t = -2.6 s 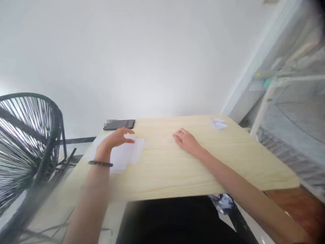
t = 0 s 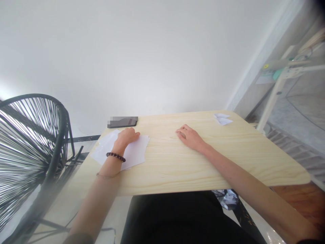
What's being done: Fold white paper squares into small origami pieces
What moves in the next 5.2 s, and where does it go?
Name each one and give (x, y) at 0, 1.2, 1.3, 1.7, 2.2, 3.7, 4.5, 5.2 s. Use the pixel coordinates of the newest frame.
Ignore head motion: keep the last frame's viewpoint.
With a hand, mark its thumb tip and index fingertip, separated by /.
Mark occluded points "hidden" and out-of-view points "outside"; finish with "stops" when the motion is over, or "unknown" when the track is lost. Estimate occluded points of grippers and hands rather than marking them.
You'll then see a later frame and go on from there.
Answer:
white paper sheet: (131, 150) (126, 146) (127, 145) (141, 131) (166, 146) (171, 138) stops
left hand: (138, 133)/(134, 137) (131, 124)/(130, 131) (131, 122)/(132, 128) (135, 118)/(131, 123) (159, 127)/(155, 123) (166, 134)/(167, 130) (166, 133)/(167, 131) (166, 134)/(168, 132)

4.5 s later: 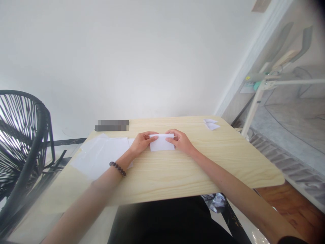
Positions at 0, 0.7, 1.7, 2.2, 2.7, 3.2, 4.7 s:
white paper sheet: (162, 142) (162, 143) (163, 144) (164, 148) (160, 145) (161, 148) (168, 148)
right hand: (169, 139)/(166, 135) (169, 140)/(166, 135) (169, 140)/(166, 135) (165, 139)/(164, 139) (172, 140)/(171, 143) (167, 141)/(166, 144) (173, 140)/(172, 143)

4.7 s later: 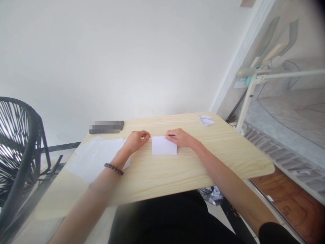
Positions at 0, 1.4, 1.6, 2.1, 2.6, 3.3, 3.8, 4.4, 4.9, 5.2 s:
white paper sheet: (164, 146) (163, 147) (164, 145) (159, 149) (156, 145) (157, 145) (157, 145) (157, 145) stops
left hand: (150, 136)/(151, 138) (153, 139)/(152, 143) (150, 139)/(150, 142) (158, 140)/(159, 143) (153, 137)/(153, 140) (153, 143)/(157, 139) (153, 143)/(157, 136) (153, 143)/(157, 137) (155, 139)/(155, 138) (153, 139)/(154, 140)
right hand: (168, 138)/(167, 141) (165, 138)/(165, 141) (169, 136)/(168, 139) (162, 140)/(161, 143) (170, 136)/(168, 137) (164, 141)/(157, 139) (164, 142)/(158, 140) (164, 142)/(158, 140) (165, 143)/(159, 143) (163, 143)/(159, 143)

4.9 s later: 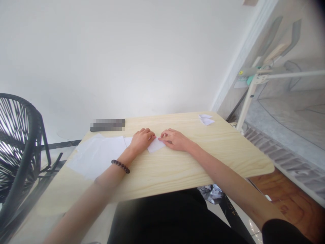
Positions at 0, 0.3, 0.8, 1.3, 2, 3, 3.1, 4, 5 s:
white paper sheet: (156, 144) (156, 145) (159, 148) (159, 150) (157, 151) (158, 153) (160, 154) (153, 150) (160, 145)
left hand: (155, 137)/(155, 137) (154, 137)/(154, 138) (157, 139)/(157, 140) (158, 139)/(158, 143) (157, 142)/(156, 145) (158, 144)/(155, 149) (156, 144)/(154, 150) (153, 141)/(149, 147) (154, 141)/(157, 142)
right hand: (165, 142)/(159, 141) (163, 141)/(160, 141) (161, 140)/(160, 141) (161, 140)/(164, 145) (166, 143)/(170, 146) (162, 143)/(163, 146) (163, 143)/(165, 146) (172, 139)/(174, 144) (166, 138)/(165, 134)

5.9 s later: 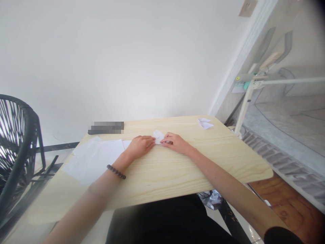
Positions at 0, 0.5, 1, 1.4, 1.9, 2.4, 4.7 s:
right hand: (164, 144)/(161, 143) (165, 142)/(164, 142) (163, 139)/(167, 140) (163, 139)/(169, 139) (163, 139)/(169, 139) (163, 139)/(169, 139) (161, 145)/(166, 135)

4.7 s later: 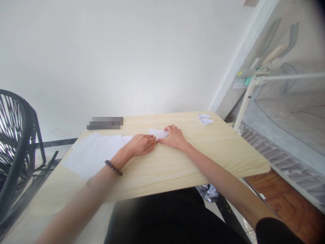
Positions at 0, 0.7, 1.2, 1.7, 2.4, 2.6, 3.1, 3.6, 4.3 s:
right hand: (160, 140)/(165, 131) (172, 134)/(167, 128) (162, 137)/(162, 130) (162, 138)/(161, 131) (162, 138)/(161, 132) (163, 138)/(160, 133) (162, 139)/(161, 139) (161, 139)/(158, 140) (165, 137)/(166, 139)

